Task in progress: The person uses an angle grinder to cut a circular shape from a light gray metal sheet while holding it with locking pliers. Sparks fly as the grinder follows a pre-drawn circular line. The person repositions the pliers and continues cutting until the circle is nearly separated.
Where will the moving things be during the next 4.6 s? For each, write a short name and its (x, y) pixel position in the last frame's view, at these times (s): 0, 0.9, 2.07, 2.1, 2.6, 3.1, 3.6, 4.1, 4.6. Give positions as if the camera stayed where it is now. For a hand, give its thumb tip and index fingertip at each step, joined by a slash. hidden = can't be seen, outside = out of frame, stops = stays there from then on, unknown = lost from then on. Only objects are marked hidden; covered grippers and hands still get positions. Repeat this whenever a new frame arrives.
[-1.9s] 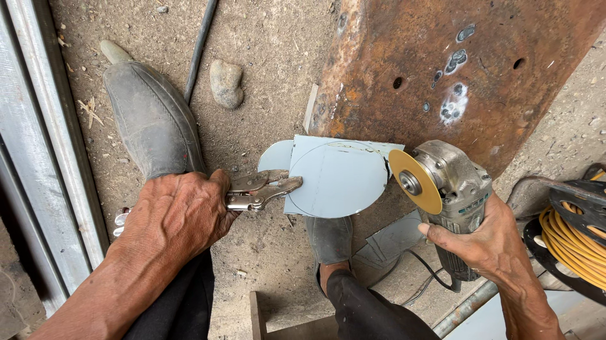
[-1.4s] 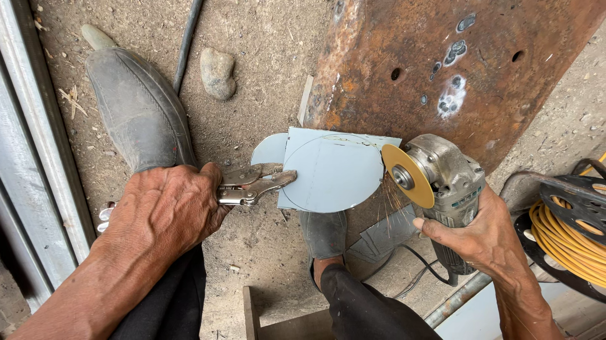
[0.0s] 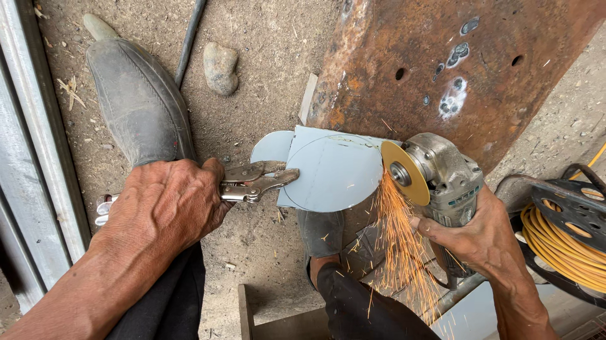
left hand: (215, 191)/(204, 180) (216, 188)/(201, 182) (215, 184)/(197, 177) (215, 184)/(197, 177) (213, 180)/(197, 178) (211, 179)/(201, 176) (215, 181)/(199, 174) (215, 183)/(200, 178) (209, 176)/(201, 172)

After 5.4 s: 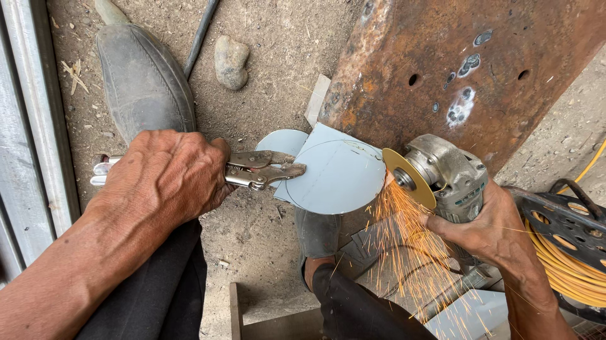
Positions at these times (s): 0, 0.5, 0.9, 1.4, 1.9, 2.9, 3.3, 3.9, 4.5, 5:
angle grinder with yellow disc: (449, 190) (449, 188) (450, 186) (450, 185) (450, 185) (450, 183) (448, 179) stops
left hand: (200, 174)/(205, 161) (205, 170)/(202, 166) (213, 168)/(200, 166) (213, 168)/(203, 162) (214, 162)/(203, 161) (215, 161)/(195, 162) (213, 160)/(199, 155) (212, 161)/(194, 157) (211, 160)/(194, 154) (214, 160)/(203, 157)

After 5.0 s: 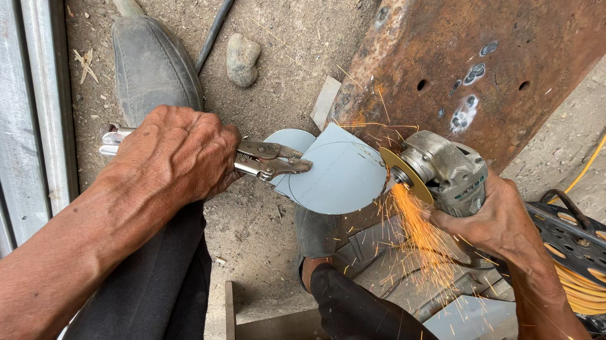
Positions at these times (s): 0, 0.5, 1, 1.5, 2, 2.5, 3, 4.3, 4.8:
angle grinder with yellow disc: (449, 183) (450, 184) (451, 181) (450, 180) (450, 187) (433, 212) (471, 165) (456, 177) (449, 176)
silver locking pliers: (246, 158) (246, 157) (248, 153) (248, 152) (246, 160) (248, 167) (254, 147) (260, 153) (260, 145)
light gray metal sheet with drawn circle: (337, 173) (337, 173) (337, 173) (337, 172) (340, 172) (340, 167) (351, 130) (355, 143) (352, 124)
left hand: (219, 157)/(208, 153) (223, 153)/(206, 148) (217, 150)/(208, 144) (218, 147)/(207, 141) (223, 157)/(213, 151) (235, 169)/(220, 164) (251, 150)/(229, 148) (248, 155)/(234, 152) (255, 149)/(234, 146)
right hand: (432, 216)/(446, 176) (434, 218)/(444, 180) (431, 217)/(443, 168) (434, 213)/(447, 165) (435, 217)/(447, 174) (417, 237)/(447, 199) (454, 186)/(490, 141) (439, 196)/(467, 159) (424, 201)/(459, 167)

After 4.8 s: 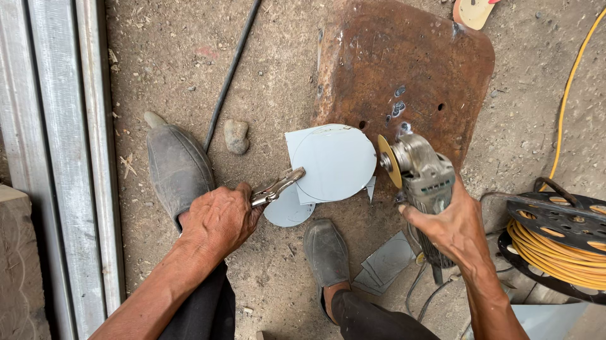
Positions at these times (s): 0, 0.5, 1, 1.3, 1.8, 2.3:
angle grinder with yellow disc: (423, 186) (441, 221) (422, 215) (419, 221) (475, 234) (476, 229)
silver locking pliers: (260, 196) (259, 165) (257, 128) (270, 117) (332, 93) (319, 87)
light gray metal sheet with drawn circle: (331, 163) (336, 172) (333, 157) (331, 161) (391, 144) (399, 141)
left hand: (257, 200)/(241, 202) (236, 155)/(230, 147) (226, 115)/(220, 113) (255, 98)/(238, 106) (312, 78)/(305, 77) (346, 122)/(359, 76)
right hand: (408, 212)/(430, 177) (425, 243)/(437, 219) (404, 233)/(406, 217) (407, 239)/(403, 216) (457, 244)/(457, 215) (461, 241)/(461, 218)

